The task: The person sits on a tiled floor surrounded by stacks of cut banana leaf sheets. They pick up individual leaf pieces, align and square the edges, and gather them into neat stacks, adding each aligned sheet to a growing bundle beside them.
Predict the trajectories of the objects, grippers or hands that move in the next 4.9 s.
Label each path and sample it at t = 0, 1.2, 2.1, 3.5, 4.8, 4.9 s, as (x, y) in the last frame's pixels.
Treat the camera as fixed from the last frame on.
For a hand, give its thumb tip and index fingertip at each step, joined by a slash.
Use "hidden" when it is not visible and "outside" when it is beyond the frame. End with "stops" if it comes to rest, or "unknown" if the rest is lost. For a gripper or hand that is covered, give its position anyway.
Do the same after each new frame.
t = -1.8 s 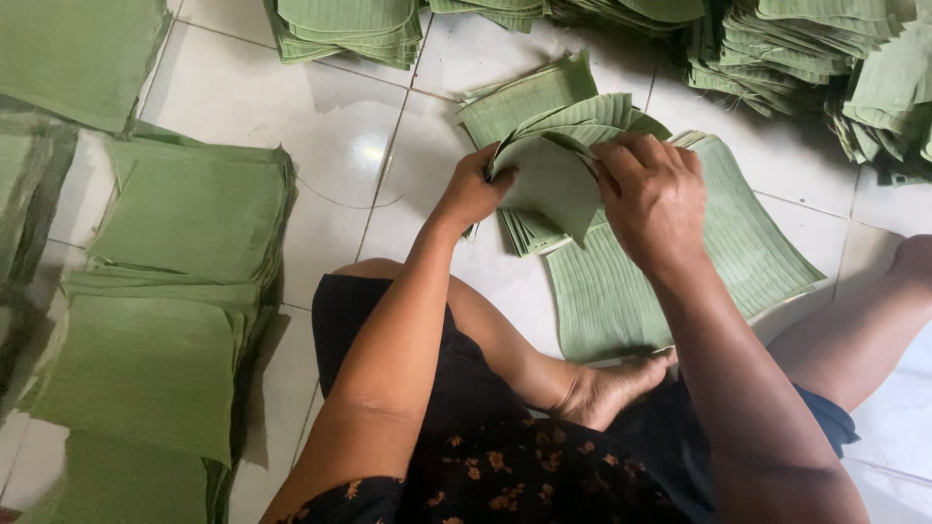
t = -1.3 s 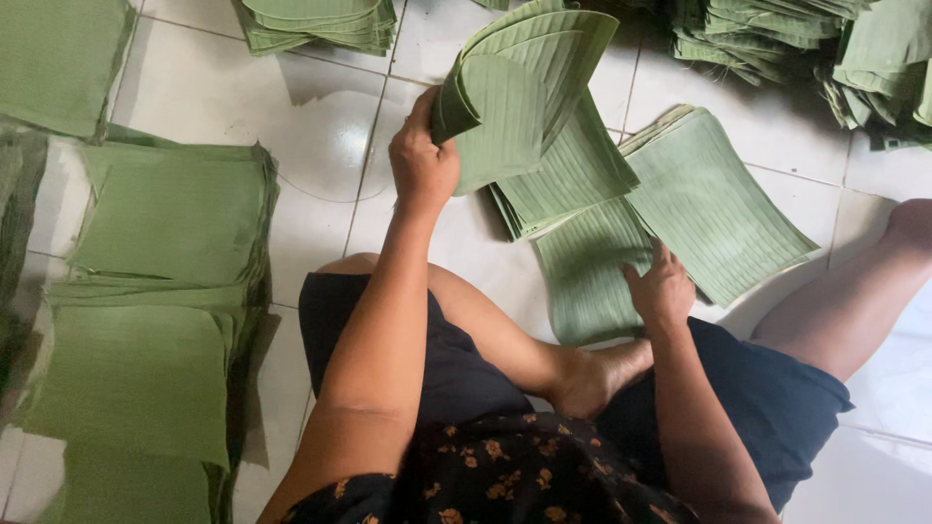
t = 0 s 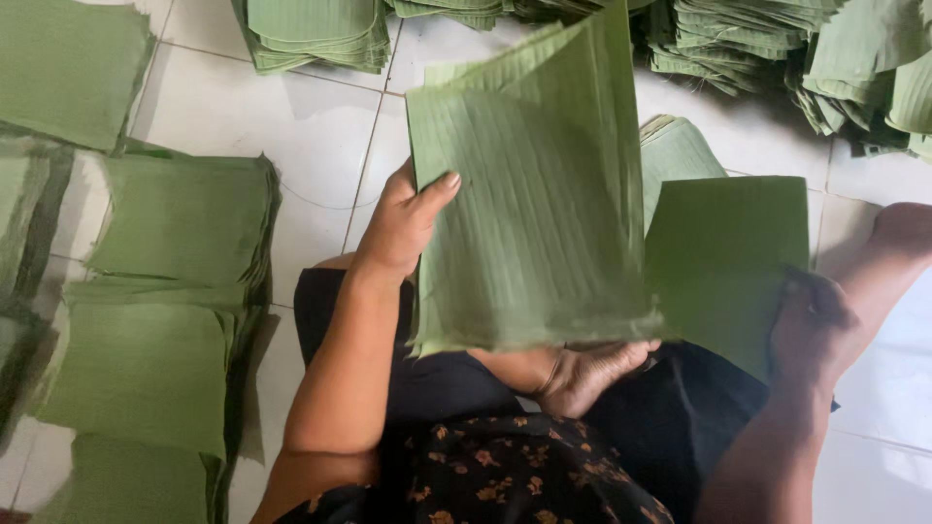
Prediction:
bundle of banana leaf sheets: (527, 204) (438, 351) (449, 319) (616, 220) (610, 229) (610, 229)
small banana leaf sheet: hidden (259, 330) (166, 465) (142, 506) stops
left hand: (449, 183)/(456, 153) (225, 347)/(232, 348) (148, 506)/(128, 517) (563, 223)/(570, 192) (549, 232)/(556, 206) (547, 231)/(555, 207)
right hand: (792, 287)/(792, 278) (508, 303)/(510, 260) (502, 303)/(508, 262) (632, 228)/(640, 206) (611, 224)/(627, 200) (613, 226)/(629, 200)

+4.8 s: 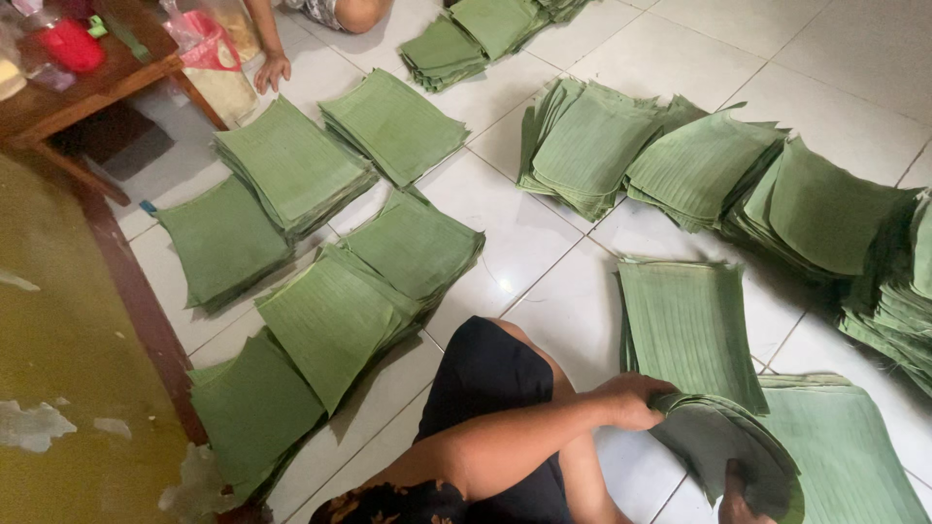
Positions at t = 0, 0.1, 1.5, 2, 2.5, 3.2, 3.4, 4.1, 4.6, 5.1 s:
bundle of banana leaf sheets: (728, 451) (729, 451) (714, 430) (708, 430) (704, 428) (708, 433) (714, 433) (707, 444) (701, 444) (695, 436)
left hand: (660, 415)/(678, 396) (659, 414)/(677, 397) (654, 408)/(663, 386) (643, 403)/(652, 386) (646, 406)/(654, 389) (640, 401)/(648, 394) (639, 401)/(644, 396) stops
right hand: (731, 449)/(759, 437) (732, 451)/(761, 437) (727, 457)/(735, 443) (762, 476)/(787, 458) (746, 491)/(753, 462) (722, 484)/(746, 456) (714, 470)/(761, 435) (695, 480)/(706, 452) (714, 506)/(717, 487) (720, 487)/(723, 486)

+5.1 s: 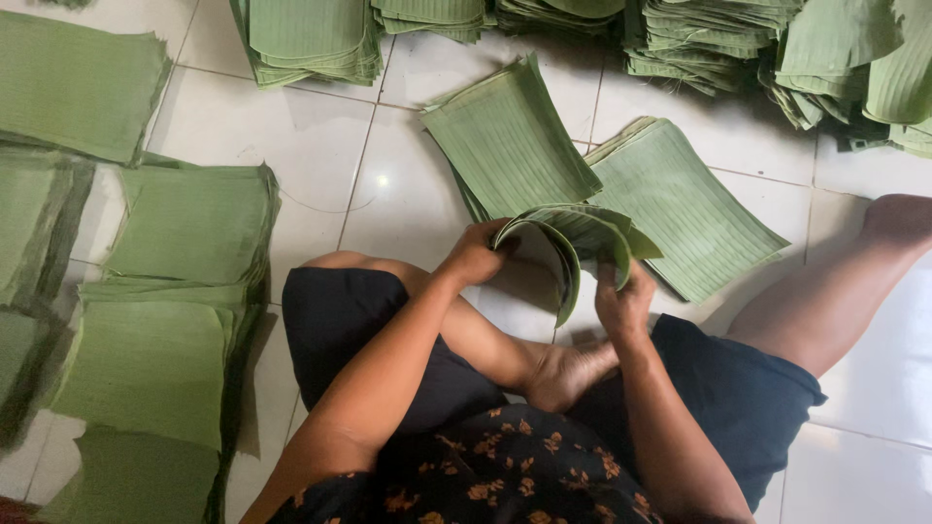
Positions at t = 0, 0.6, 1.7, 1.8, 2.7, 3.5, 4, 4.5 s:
bundle of banana leaf sheets: (561, 247) (528, 225) (470, 220) stops
large streaked banana leaf sheet: (612, 240) (771, 236) (604, 259) (643, 244) hidden (476, 286) (176, 339) (192, 339)
small banana leaf sheet: hidden hidden (480, 264) (379, 267) (182, 466) (147, 490) stops
left hand: (514, 242)/(522, 226) (495, 209)/(490, 197) (446, 259)/(457, 229) (328, 275)/(325, 242) (148, 508)/(126, 518) (422, 295)/(427, 286) (156, 376)/(151, 364) (167, 382)/(165, 389)
right hand: (608, 263)/(609, 260) (812, 271)/(828, 256) (670, 258)/(662, 245) (704, 248)/(700, 238) unknown

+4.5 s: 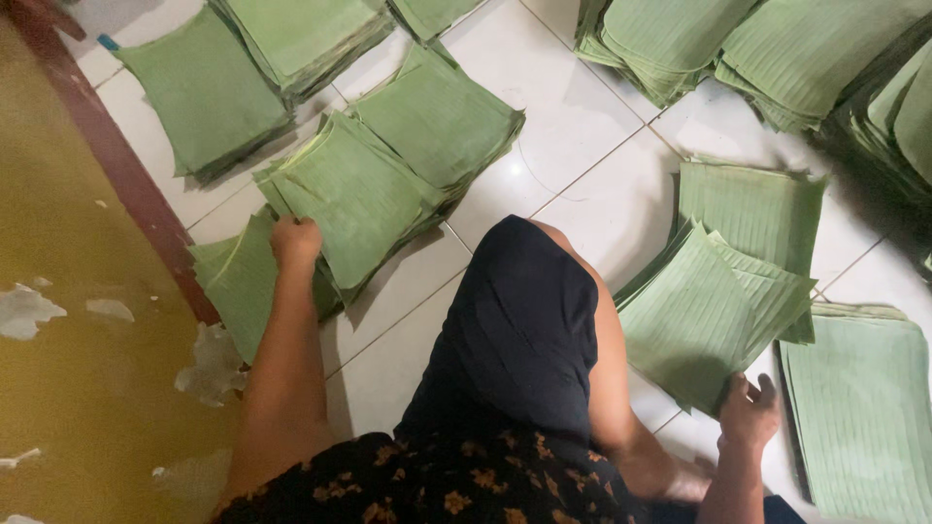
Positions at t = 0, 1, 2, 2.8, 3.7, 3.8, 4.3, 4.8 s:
bundle of banana leaf sheets: (702, 313) (656, 311) (703, 316) (692, 308) (697, 292) (689, 249) (698, 221) (692, 317)
large streaked banana leaf sheet: (349, 196) (326, 195) stops
wide pale banana leaf sheet: hidden hidden hidden hidden outside outside (719, 351) (719, 351)
left hand: (306, 213)/(299, 216) (626, 271)/(618, 263) (661, 283)/(672, 267) (661, 299)/(680, 275) (666, 244)/(676, 229) (649, 214)/(662, 196) (653, 205)/(657, 194) (669, 281)/(687, 269)
right hand: (738, 372)/(765, 372) (686, 336)/(693, 345) (776, 366)/(806, 354) (762, 311)/(775, 297) outside outside (728, 414)/(783, 414) (716, 337)/(728, 329)

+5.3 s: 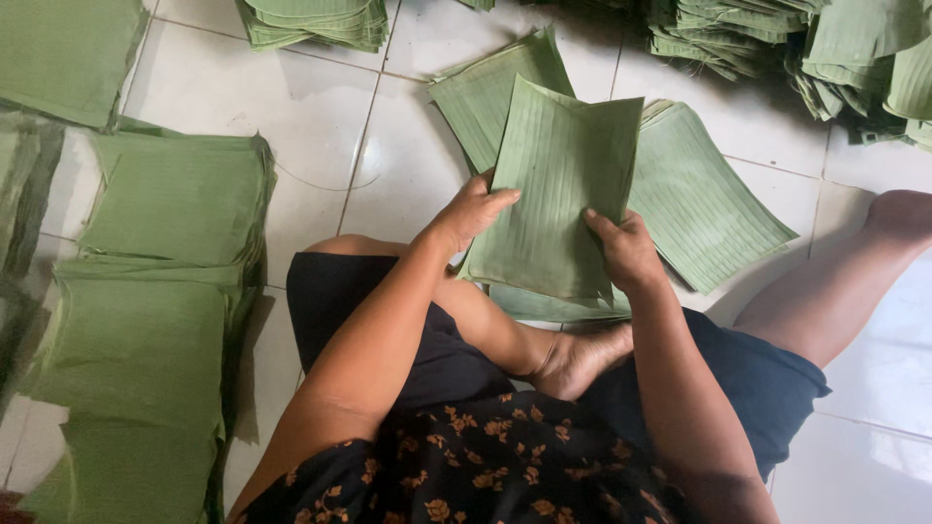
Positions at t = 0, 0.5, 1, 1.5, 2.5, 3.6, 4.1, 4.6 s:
bundle of banana leaf sheets: (561, 189) (570, 211) (571, 221) (579, 218) (604, 208) (125, 343) (130, 353) (130, 353)
wide pale banana leaf sheet: (553, 295) (553, 295) (553, 295) (553, 295) (553, 295) (553, 295) (553, 295) (569, 275)
left hand: (516, 194)/(525, 178) (534, 203)/(554, 216) (534, 205)/(549, 210) (528, 208)/(549, 202) (537, 228)/(541, 218) (157, 370)/(140, 372) (177, 390)/(120, 399) (311, 228)/(278, 198)
right hand: (592, 211)/(582, 210) (596, 219)/(582, 220) (590, 236)/(579, 229) (611, 229)/(606, 224) (631, 230)/(621, 226) (612, 233)/(605, 229) (628, 235)/(626, 229) (605, 230)/(604, 204)

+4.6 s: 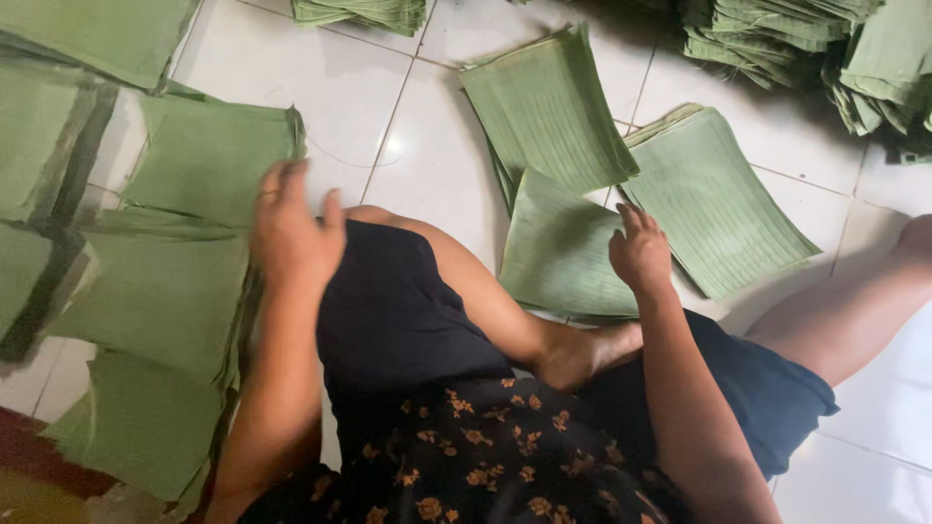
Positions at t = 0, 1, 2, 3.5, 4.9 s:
wide pale banana leaf sheet: (568, 250) (661, 195) (639, 202) (265, 102) (211, 166)
left hand: (332, 199)/(304, 168) (562, 198)/(564, 188) (546, 196)/(547, 183) (242, 152)/(234, 128) (500, 181)/(484, 182)
right hand: (622, 233)/(624, 207) (773, 268)/(703, 208) (653, 243)/(642, 238) (622, 261)/(615, 260) (591, 235)/(600, 226)

